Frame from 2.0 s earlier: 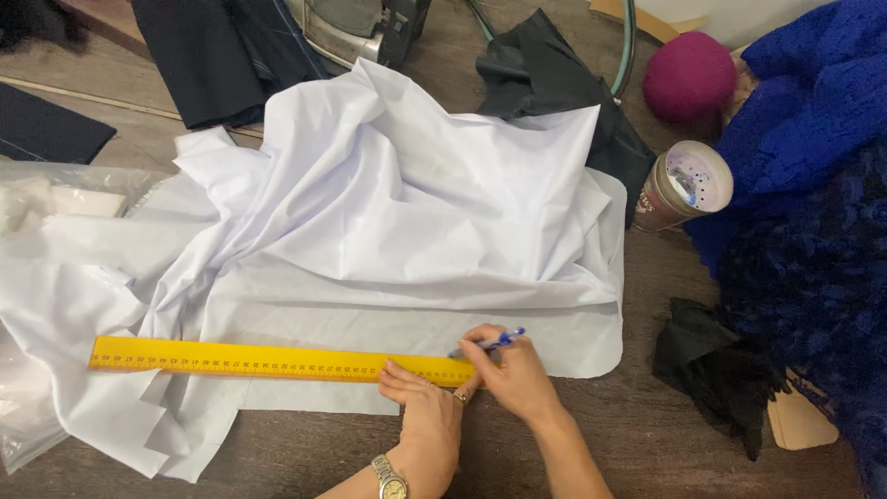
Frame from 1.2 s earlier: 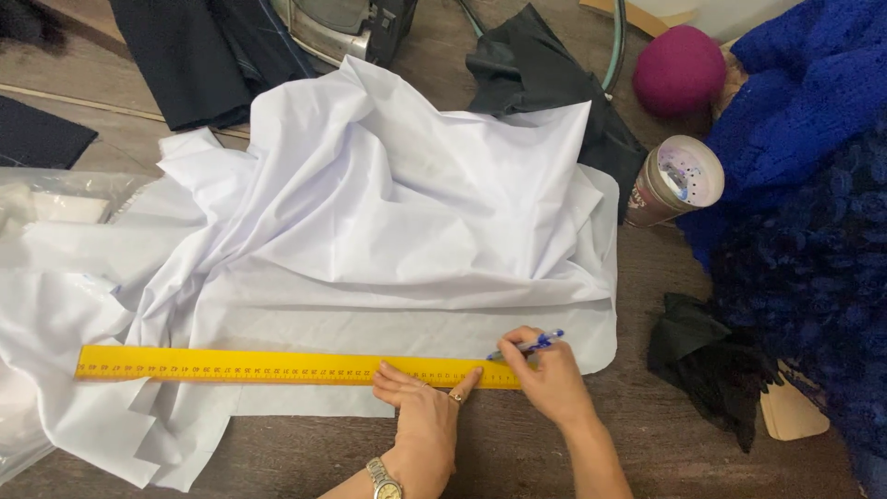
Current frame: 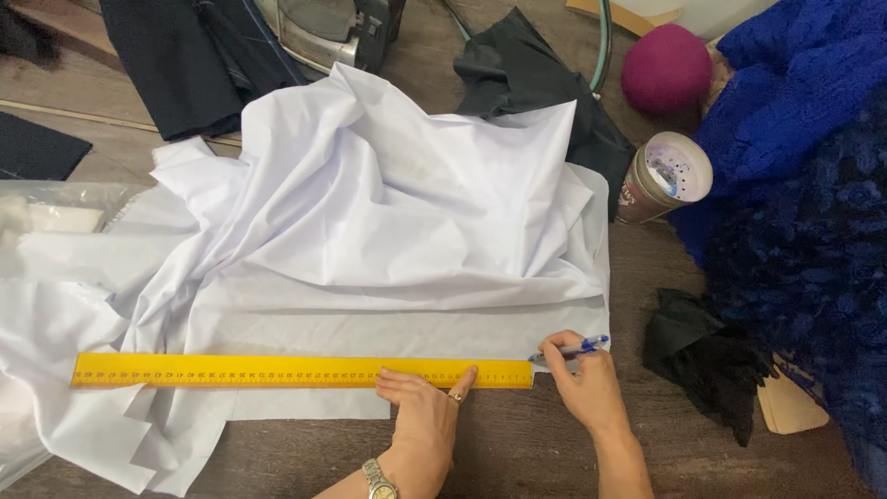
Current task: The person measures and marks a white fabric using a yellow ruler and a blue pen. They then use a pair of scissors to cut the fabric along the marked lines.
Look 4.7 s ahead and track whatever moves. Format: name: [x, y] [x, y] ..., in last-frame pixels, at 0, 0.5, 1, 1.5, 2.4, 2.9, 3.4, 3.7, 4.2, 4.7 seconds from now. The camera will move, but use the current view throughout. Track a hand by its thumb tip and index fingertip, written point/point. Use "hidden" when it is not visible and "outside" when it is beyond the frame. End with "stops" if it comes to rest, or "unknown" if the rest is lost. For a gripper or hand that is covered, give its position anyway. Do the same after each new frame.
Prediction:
blue pen: [570, 349] [568, 356] [589, 367] [587, 394] [590, 400] [542, 414] [541, 415] [473, 436] [447, 438] [448, 438]
left hand: [447, 419]/[476, 370] [478, 487]/[490, 372] [486, 480]/[517, 374] [486, 476]/[517, 375] [487, 472]/[519, 372] [463, 418]/[482, 366] [369, 387]/[372, 382] [374, 385]/[384, 375] [379, 394]/[381, 373] [381, 391]/[386, 366]
right hand: [549, 348]/[543, 357] [543, 352]/[537, 357] [566, 360]/[558, 363] [567, 381]/[556, 376] [568, 387]/[556, 384] [530, 400]/[520, 378] [527, 403]/[522, 376] [450, 424]/[442, 402] [426, 419]/[419, 412] [426, 419]/[419, 412]

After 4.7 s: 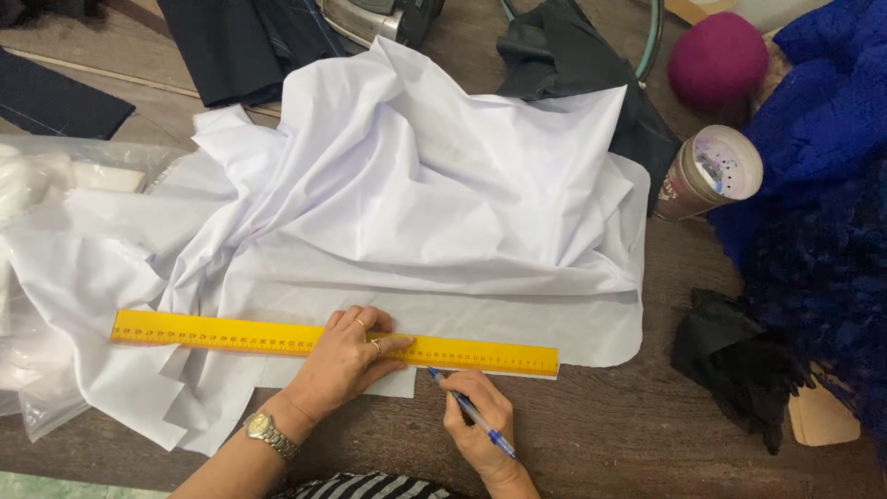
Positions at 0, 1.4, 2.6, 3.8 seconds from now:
yellow ruler: [335, 344] [417, 394] [415, 377] [417, 382]
blue pen: [471, 413] [529, 367] [492, 372] [490, 428]
left hand: [405, 363]/[411, 340] [416, 441]/[396, 399] [419, 419]/[393, 386] [424, 427]/[398, 390]
right hand: [450, 392]/[443, 386] [505, 362]/[493, 333] [477, 372]/[464, 360] [472, 428]/[458, 419]

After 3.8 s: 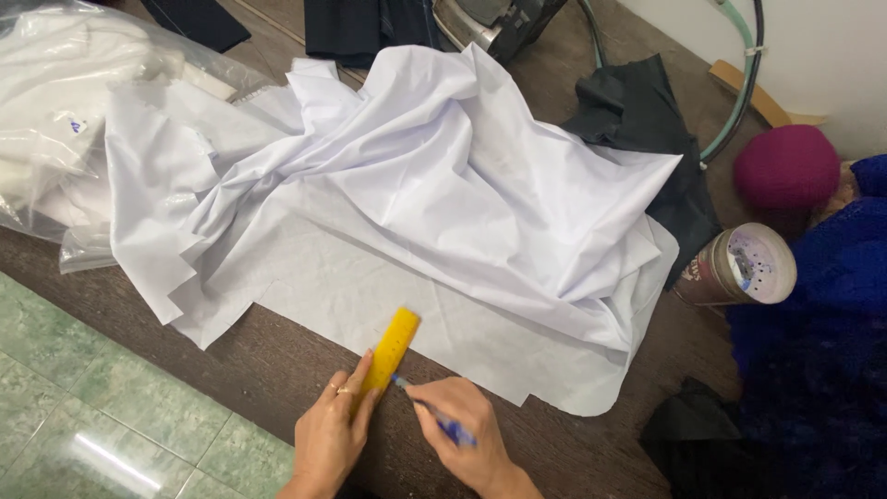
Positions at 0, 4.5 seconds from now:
left hand: [379, 398]/[369, 356] outside
right hand: [419, 407]/[410, 393] outside

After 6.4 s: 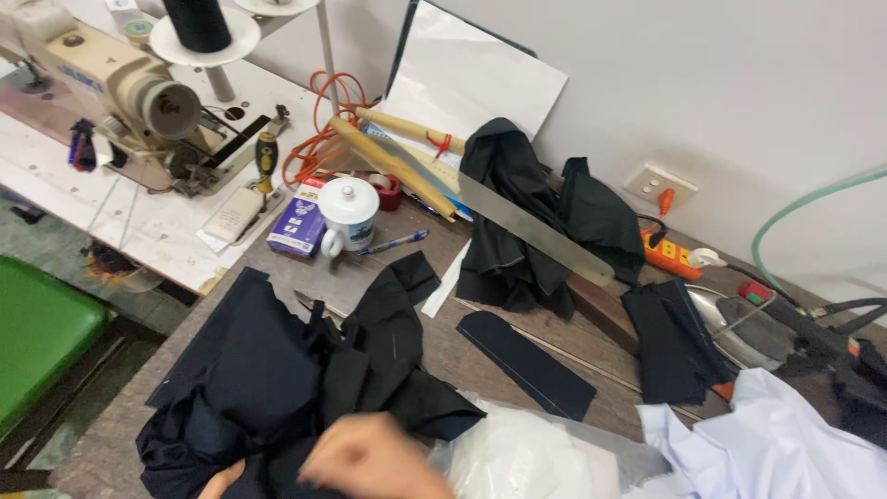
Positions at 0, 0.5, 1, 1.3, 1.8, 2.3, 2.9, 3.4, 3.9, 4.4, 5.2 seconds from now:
green-handled scissors: [316, 308] [316, 308] [316, 308] [316, 308] [423, 342] outside outside outside outside outside outside
bundle of dark navy fabric: hidden [258, 406] [233, 409] [238, 410] [243, 413] [267, 439] outside hidden hidden hidden hidden
right hand: [310, 468]/[309, 474] [416, 370]/[401, 363] [307, 434]/[321, 430] [407, 383]/[412, 353] [467, 354]/[441, 312] outside outside outside outside outside outside

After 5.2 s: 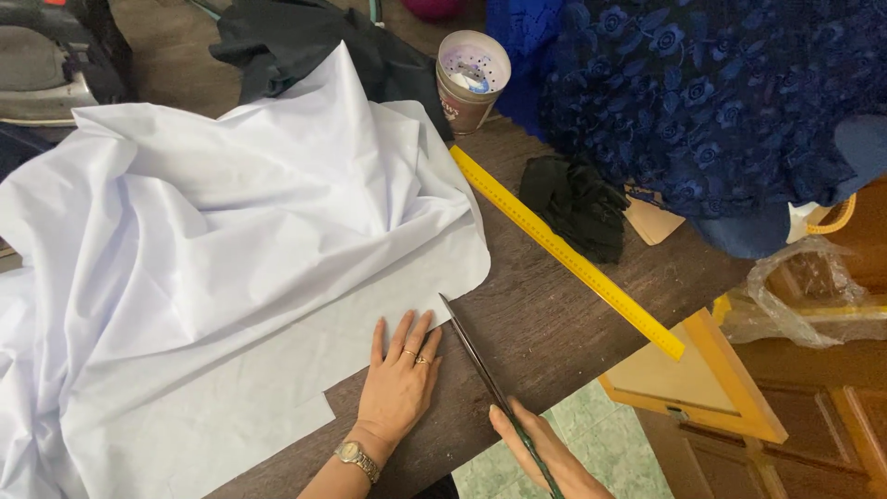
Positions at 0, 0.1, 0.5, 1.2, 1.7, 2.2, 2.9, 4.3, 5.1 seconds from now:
green-handled scissors: [502, 402] [502, 402] [503, 399] [502, 402] [534, 386] [555, 300] [532, 253] stops
left hand: [439, 360]/[438, 329] [439, 359]/[438, 329] [440, 358]/[440, 326] [439, 360]/[437, 327] [443, 359]/[442, 330] [450, 363]/[450, 327] [474, 343]/[453, 316] stops
right hand: [489, 410]/[478, 403] [488, 407]/[475, 396] [490, 397]/[489, 390] [509, 480]/[488, 412] [545, 387]/[537, 421] [560, 296]/[570, 324] [550, 260]/[546, 264] [541, 260]/[553, 254] [540, 261]/[555, 248]

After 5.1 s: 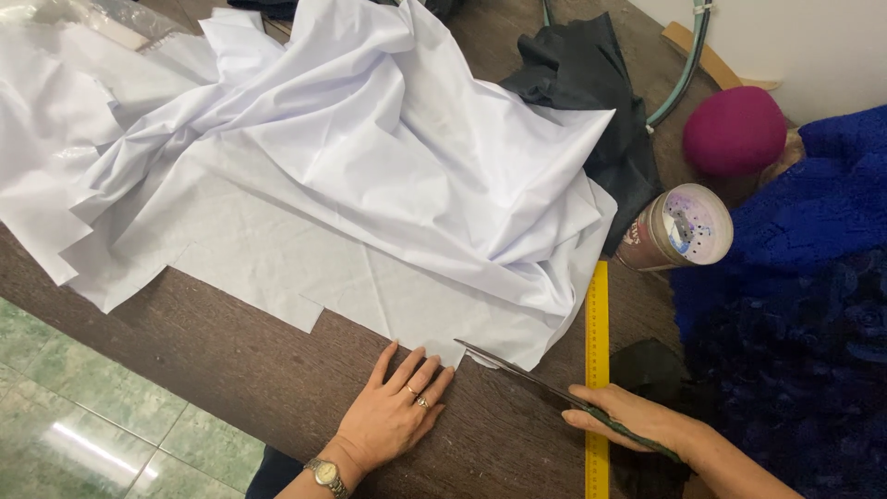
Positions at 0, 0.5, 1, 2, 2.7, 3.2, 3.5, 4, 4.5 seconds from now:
green-handled scissors: [565, 396] [558, 394] [548, 392] [539, 388] [538, 388] [518, 378] [517, 377] [519, 375] [501, 367]
left hand: [445, 407]/[452, 369] [444, 408]/[452, 370] [445, 407]/[451, 369] [445, 409]/[452, 369] [405, 377]/[406, 338] stops
right hand: [563, 416]/[587, 423] [557, 415]/[569, 420] [546, 411]/[567, 418] [531, 405]/[557, 412] [532, 406]/[562, 413] [510, 394]/[539, 406] [509, 393]/[545, 401] [510, 392]/[547, 397] [494, 385]/[522, 392]

